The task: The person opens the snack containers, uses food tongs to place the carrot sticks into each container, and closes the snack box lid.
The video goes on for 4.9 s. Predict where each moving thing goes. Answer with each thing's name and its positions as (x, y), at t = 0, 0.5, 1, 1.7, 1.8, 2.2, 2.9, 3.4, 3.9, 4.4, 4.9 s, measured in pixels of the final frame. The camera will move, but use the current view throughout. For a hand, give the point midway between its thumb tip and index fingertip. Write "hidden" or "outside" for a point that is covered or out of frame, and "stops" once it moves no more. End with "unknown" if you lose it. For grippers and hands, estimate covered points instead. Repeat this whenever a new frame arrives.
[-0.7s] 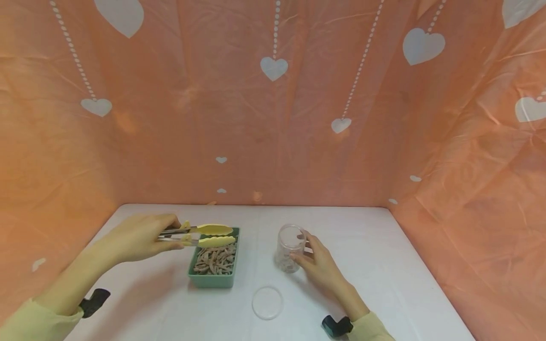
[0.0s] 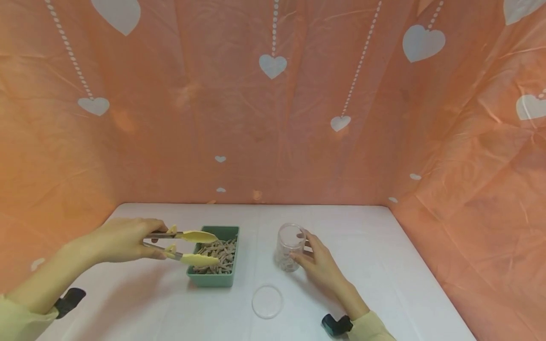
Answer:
yellow-tipped metal food tongs: (173, 244) (177, 243) (185, 243) (182, 243) (182, 242) (180, 240) (177, 234) (177, 231) (182, 225) (192, 218) (211, 212)
bunch of brownish carrot sticks: hidden hidden hidden hidden hidden (217, 246) (220, 239) (221, 235) (227, 230) (237, 224) (254, 218)
left hand: (164, 249) (168, 248) (175, 248) (171, 248) (171, 248) (169, 247) (167, 239) (167, 235) (171, 229) (183, 221) (201, 217)

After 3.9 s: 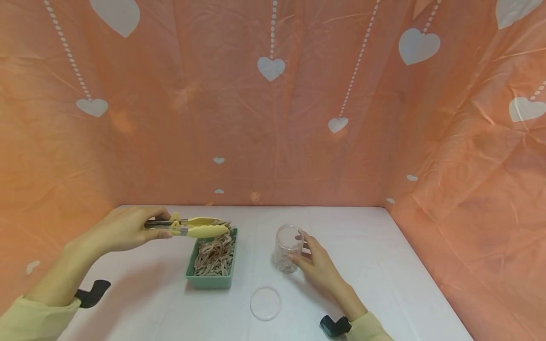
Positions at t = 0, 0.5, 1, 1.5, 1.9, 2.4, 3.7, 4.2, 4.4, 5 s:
yellow-tipped metal food tongs: (180, 226) (190, 219) (210, 213) (227, 210) (245, 207) (258, 214) (253, 228) (253, 227) (251, 227) (218, 224)
bunch of brownish carrot sticks: (225, 231) (236, 225) (253, 219) (271, 217) (290, 212) (299, 219) (292, 235) (289, 253) hidden hidden
left hand: (170, 230) (181, 222) (199, 218) (217, 213) (235, 213) (246, 219) (242, 232) (242, 231) (240, 231) (206, 229)

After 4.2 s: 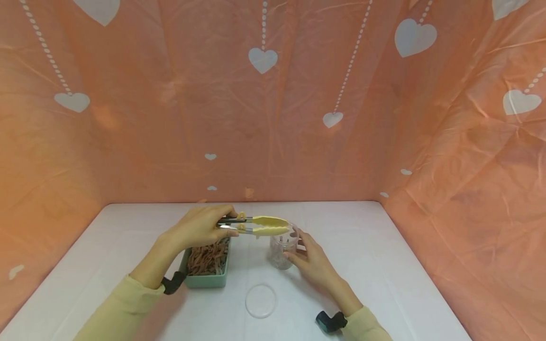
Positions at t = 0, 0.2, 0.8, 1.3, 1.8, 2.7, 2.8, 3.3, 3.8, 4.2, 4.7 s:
yellow-tipped metal food tongs: (246, 225) (244, 225) (210, 223) (182, 235) (177, 252) (184, 252) (184, 252) (184, 251) (180, 251) (173, 253) (165, 246)
bunch of brownish carrot sticks: hidden hidden hidden hidden hidden hidden hidden hidden hidden (218, 257) (217, 245)
left hand: (234, 229) (232, 229) (197, 228) (170, 240) (165, 257) (173, 258) (173, 258) (172, 257) (168, 258) (161, 260) (154, 254)

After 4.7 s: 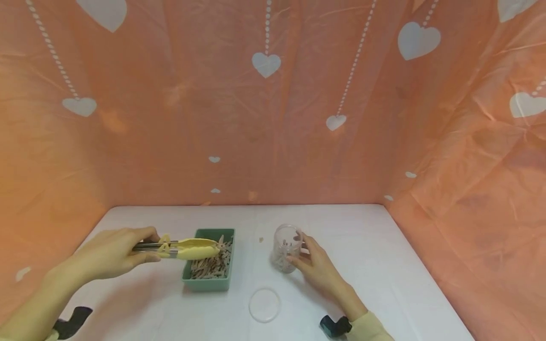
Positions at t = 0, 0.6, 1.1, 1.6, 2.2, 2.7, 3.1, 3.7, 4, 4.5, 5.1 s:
yellow-tipped metal food tongs: (168, 248) (170, 239) (189, 226) (215, 222) (238, 226) (244, 228) (250, 226) (250, 227) (249, 226) (248, 226) (231, 225)
bunch of brownish carrot sticks: (219, 247) (224, 233) (243, 221) (269, 218) (289, 226) (292, 233) (293, 235) (294, 235) (294, 236) (289, 249) hidden
left hand: (157, 255) (159, 246) (177, 232) (204, 228) (227, 229) (234, 232) (239, 229) (238, 229) (238, 229) (238, 228) (220, 228)

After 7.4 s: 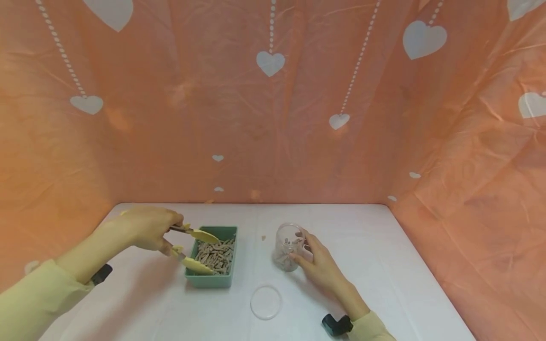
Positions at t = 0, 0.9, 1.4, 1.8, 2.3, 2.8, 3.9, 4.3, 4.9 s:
yellow-tipped metal food tongs: (181, 242) (185, 243) (185, 243) (185, 242) (184, 243) (181, 236) (211, 218) (235, 217) (256, 216)
bunch of brownish carrot sticks: hidden hidden hidden hidden (219, 256) (221, 250) (253, 232) (276, 232) (296, 233)
left hand: (170, 247) (175, 248) (176, 249) (172, 247) (172, 248) (168, 243) (200, 223) (224, 220) (246, 218)

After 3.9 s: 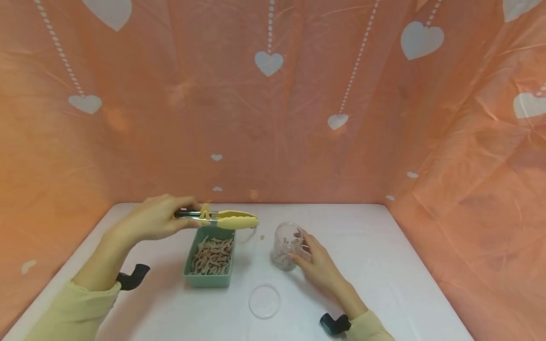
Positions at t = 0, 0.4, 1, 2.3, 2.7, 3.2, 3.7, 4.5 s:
yellow-tipped metal food tongs: (209, 217) (233, 216) (255, 215) (243, 220) (221, 220) (191, 230) (172, 239) (186, 242)
bunch of brownish carrot sticks: (252, 231) (274, 231) (294, 232) hidden hidden hidden hidden hidden
left hand: (199, 222) (222, 219) (244, 217) (232, 221) (210, 221) (181, 233) (167, 242) (181, 243)

